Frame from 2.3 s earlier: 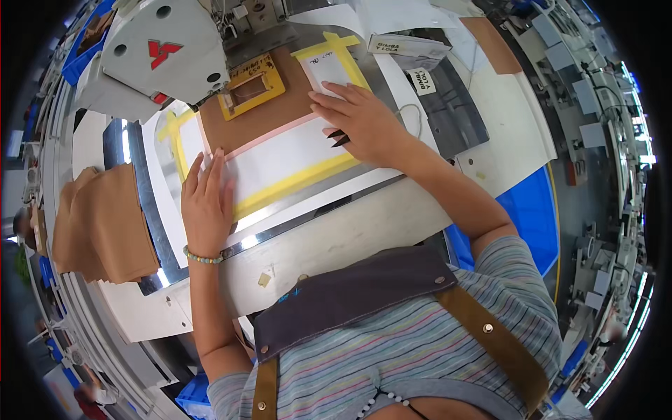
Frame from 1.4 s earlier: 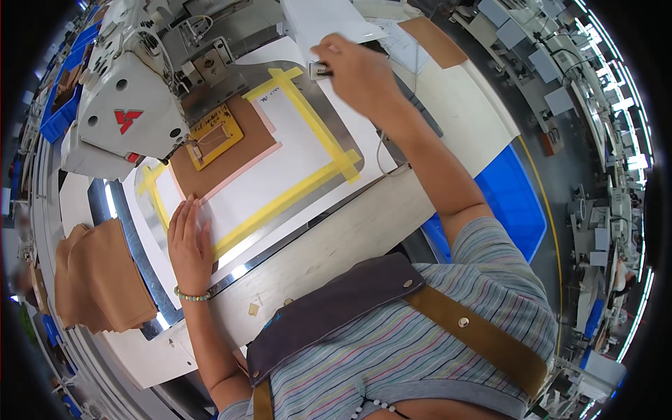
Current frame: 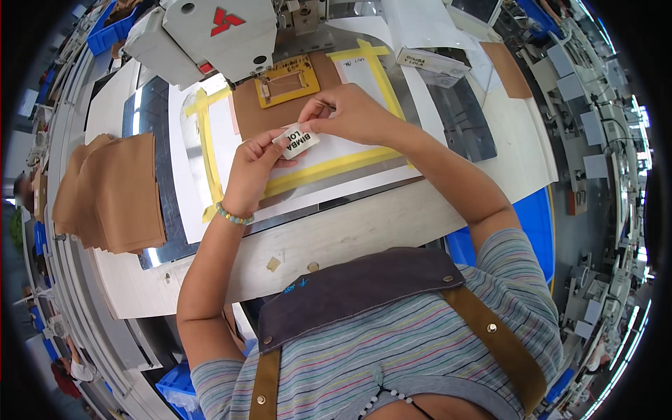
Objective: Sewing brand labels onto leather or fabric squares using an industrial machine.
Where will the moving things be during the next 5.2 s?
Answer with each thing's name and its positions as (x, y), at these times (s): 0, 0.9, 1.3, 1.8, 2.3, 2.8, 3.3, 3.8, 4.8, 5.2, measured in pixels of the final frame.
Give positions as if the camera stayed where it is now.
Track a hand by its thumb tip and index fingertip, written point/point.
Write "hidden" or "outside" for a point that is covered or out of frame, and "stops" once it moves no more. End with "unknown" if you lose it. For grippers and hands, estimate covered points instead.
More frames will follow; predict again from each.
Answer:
brown fabric square: (288, 97) (288, 97) (288, 97) (288, 97) (289, 93) (285, 81) (285, 82) (268, 95) (267, 93) (264, 82)
white brand label: (297, 140) (287, 85) (285, 86) (279, 86) (275, 88) (276, 74) (282, 73) (265, 88) stops
black thread snips: hidden hidden (311, 97) (302, 101) (297, 101) (303, 98) (308, 95) (314, 93) (329, 75) (329, 76)
left hand: (283, 137)/(295, 132) (278, 118)/(276, 94) (273, 113)/(275, 94) (249, 124)/(251, 106) (246, 122)/(250, 106) (246, 121)/(247, 103) (256, 115)/(257, 92) (262, 116)/(264, 93) (264, 112)/(265, 91) (246, 102)/(248, 86)
right hand: (306, 125)/(304, 118) (293, 75)/(295, 74) (313, 88)/(303, 86) (303, 92)/(282, 92) (301, 91)/(281, 93) (299, 81)/(281, 81) (318, 79)/(300, 74) (319, 93)/(293, 86) (333, 73)/(312, 67) (336, 74)/(314, 69)

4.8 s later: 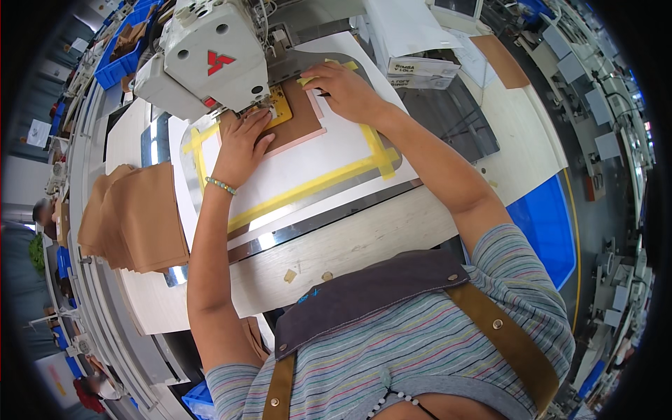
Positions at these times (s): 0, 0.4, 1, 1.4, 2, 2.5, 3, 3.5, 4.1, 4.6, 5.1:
brown fabric square: (270, 118) (266, 108) (267, 113) (287, 115) (261, 161) (227, 189) (177, 322) (242, 339) (240, 332) hidden hidden
white brand label: (268, 110) (264, 110) (259, 108) (282, 110) (263, 168) (218, 187) (184, 339) (242, 338) (243, 341) hidden hidden
black thread snips: (324, 94) (325, 95) (325, 94) (313, 125) (302, 158) (264, 141) (388, 86) (447, 77) (498, 76) (427, 46) (420, 52)
left hand: (270, 136)/(269, 116) (252, 128)/(252, 113) (238, 141)/(232, 129) (253, 133)/(250, 128) (229, 194)/(237, 177) (193, 238)/(192, 216) (176, 369)/(168, 367) (261, 341)/(254, 353) (145, 289)/(137, 282) (393, 95)/(405, 81) (378, 67)/(380, 38)
right hand: (329, 92)/(308, 89) (331, 92)/(310, 91) (329, 92)/(307, 91) (318, 121)/(298, 111) (296, 173)/(304, 167) (268, 146)/(270, 140) (377, 94)/(373, 85) (401, 103)/(394, 93) (484, 72)/(481, 70) (431, 61)/(413, 44) (412, 62)/(417, 46)

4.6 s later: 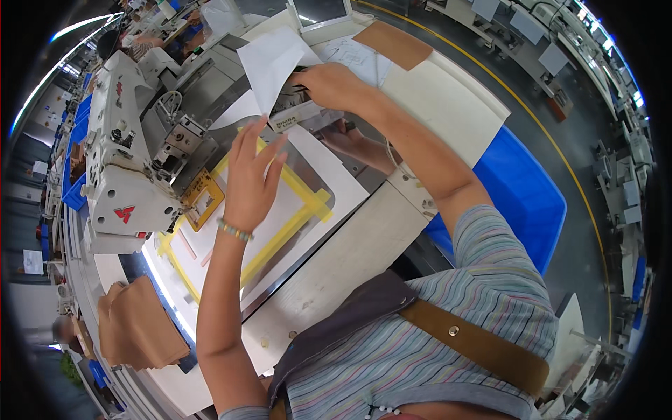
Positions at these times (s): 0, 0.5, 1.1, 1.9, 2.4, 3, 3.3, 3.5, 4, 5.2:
black thread snips: (300, 80) (297, 89) (299, 83) hidden hidden hidden hidden hidden hidden (322, 104)
white cardboard label box: (299, 101) (300, 109) (301, 105) (284, 109) (285, 110) (286, 106) stops
large stack of white brand labels: hidden (281, 106) (281, 106) (281, 106) (281, 106) (273, 108) (266, 103) (261, 104) (260, 104) (282, 125)
left hand: (274, 158)/(280, 137) (262, 129)/(253, 99) (264, 123)/(245, 99) (251, 126)/(233, 100) (251, 125)/(233, 99) (255, 126)/(232, 101) (256, 127)/(234, 100) (256, 128)/(233, 99) (259, 128)/(234, 99) (294, 128)/(276, 111)
right hand: (310, 92)/(287, 85) (292, 105)/(293, 83) (292, 99)/(290, 81) (284, 92)/(253, 120) (281, 98)/(256, 122) (265, 106)/(283, 93) (259, 125)/(272, 98) (257, 126)/(272, 100) (263, 123)/(274, 105) (301, 133)/(283, 100)

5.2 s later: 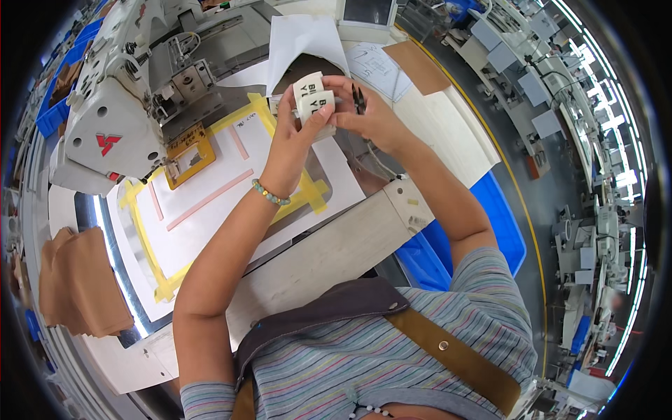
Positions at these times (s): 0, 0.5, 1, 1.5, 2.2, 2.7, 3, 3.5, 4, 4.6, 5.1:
black thread snips: (358, 99) (369, 128) (360, 130) (360, 135) (357, 162) (350, 155) (369, 120) (349, 85) (334, 59) (369, 43) (369, 34)
white cardboard label box: (308, 76) (308, 76) (308, 76) (308, 76) (308, 76) (308, 76) (308, 76) (308, 76) (316, 62) (320, 39) (303, 40)
large stack of white brand labels: (314, 103) (328, 141) (332, 144) (328, 144) (336, 147) (338, 137) (335, 142) stops
left hand: (327, 110)/(305, 88) (325, 165)/(313, 121) (319, 178)/(329, 127) (333, 178)/(317, 111) (330, 173)/(327, 112) (342, 177)/(332, 110) (333, 146)/(338, 104) (264, 54)/(265, 30) (252, 39)/(246, 15) (286, 48)/(230, 10) (239, 64)/(184, 94)
right hand: (330, 118)/(320, 80) (345, 145)/(336, 129) (343, 154)/(339, 122) (341, 145)/(344, 120) (338, 168)/(338, 141) (333, 165)/(336, 134) (353, 126)/(355, 105) (331, 77)/(323, 72) (337, 68)/(342, 62) (355, 47)/(362, 41) (353, 32)/(366, 25)

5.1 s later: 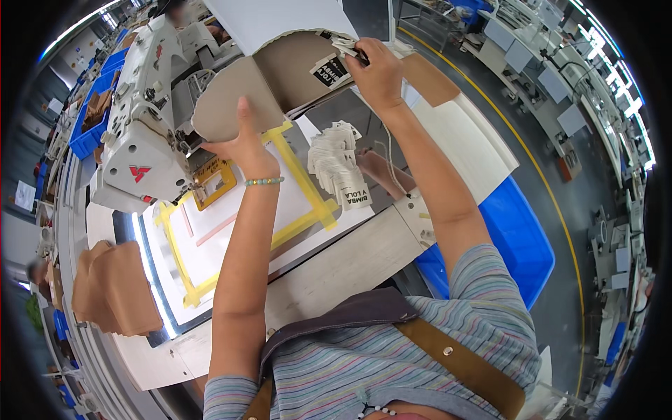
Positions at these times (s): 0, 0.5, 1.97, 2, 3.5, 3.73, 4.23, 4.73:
black thread snips: (360, 56) (375, 63) hidden hidden hidden hidden hidden hidden
white cardboard label box: (299, 71) (322, 59) (102, 47) (62, 98) outside outside outside outside
small bunch of brand labels: (338, 59) (355, 50) hidden hidden hidden hidden hidden hidden
left hand: (245, 101)/(203, 129) (310, 97)/(247, 60) (53, 152)/(95, 99) (34, 195)/(67, 129) outside outside outside outside
right hand: (346, 56)/(355, 47) (357, 61)/(364, 48) (397, 105)/(391, 98) (402, 101)/(397, 95) (364, 107)/(363, 99) (354, 109)/(352, 101) (393, 108)/(389, 101) (391, 98)/(387, 92)

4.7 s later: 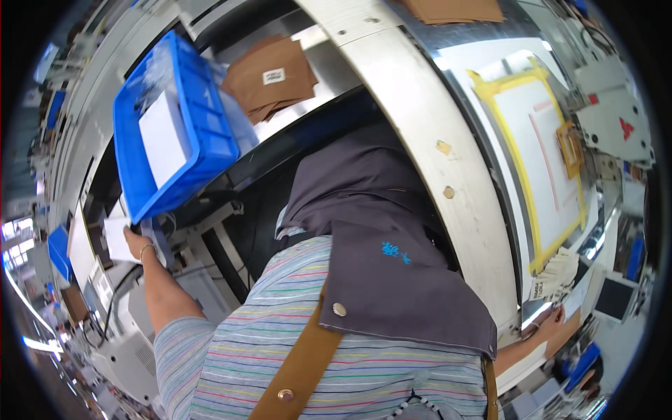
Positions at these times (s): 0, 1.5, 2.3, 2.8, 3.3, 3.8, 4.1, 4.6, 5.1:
black thread snips: hidden hidden (569, 308) (541, 189) (514, 150) (513, 138) (522, 147) (541, 210) (532, 225)
large stack of white brand labels: (556, 273) (562, 271) (573, 259) stops
small bunch of brand labels: hidden (564, 297) (581, 274) stops
brown fabric square: (457, 8) outside outside (496, 35) (532, 90) (526, 83) (538, 94) (561, 157) (561, 159)
left hand: (134, 236)/(124, 225) (442, 16)/(443, 9) (431, 8)/(434, 5) (527, 66)/(528, 66) (473, 99)/(491, 95) (466, 72)/(479, 73) (481, 79)/(494, 81) (524, 121)/(535, 128) (514, 123)/(535, 125)
right hand: (558, 304)/(561, 300) (540, 265)/(561, 292) (577, 293)/(567, 278) (540, 185)/(542, 175) (524, 152)/(529, 142) (523, 147)/(526, 145) (533, 156)/(534, 154) (546, 221)/(550, 211) (537, 228)/(550, 203)

